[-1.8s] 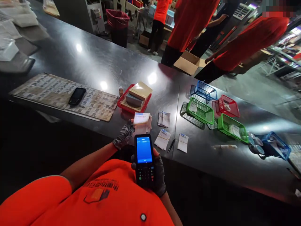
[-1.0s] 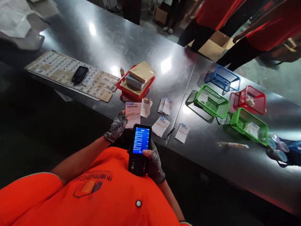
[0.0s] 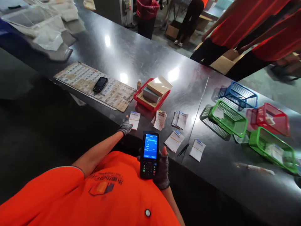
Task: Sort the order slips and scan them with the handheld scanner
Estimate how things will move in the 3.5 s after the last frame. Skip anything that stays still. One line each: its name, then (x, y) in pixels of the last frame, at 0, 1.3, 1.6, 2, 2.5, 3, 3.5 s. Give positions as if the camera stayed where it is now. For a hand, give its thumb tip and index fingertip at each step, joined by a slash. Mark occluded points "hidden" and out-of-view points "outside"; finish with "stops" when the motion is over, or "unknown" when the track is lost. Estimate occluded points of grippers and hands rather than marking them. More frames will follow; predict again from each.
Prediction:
black handheld scanner: (150, 154) (130, 134) (130, 133) (129, 136) (137, 147) (153, 153) (153, 152)
left hand: (135, 125)/(134, 120) (139, 113)/(136, 115) (140, 110)/(138, 112) (139, 115)/(137, 117) (135, 124)/(132, 117) (135, 121)/(132, 115) (133, 120)/(133, 116)
right hand: (163, 145)/(146, 147) (136, 127)/(128, 128) (136, 126)/(129, 126) (135, 130)/(126, 129) (146, 140)/(132, 140) (161, 148)/(148, 145) (160, 145)/(148, 144)

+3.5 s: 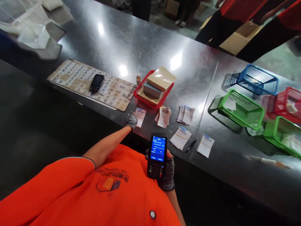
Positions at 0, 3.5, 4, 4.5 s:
black handheld scanner: (158, 156) (277, 178) outside outside
white order slip with barcode: (140, 117) hidden hidden (275, 175)
right hand: (166, 150)/(152, 148) outside unknown

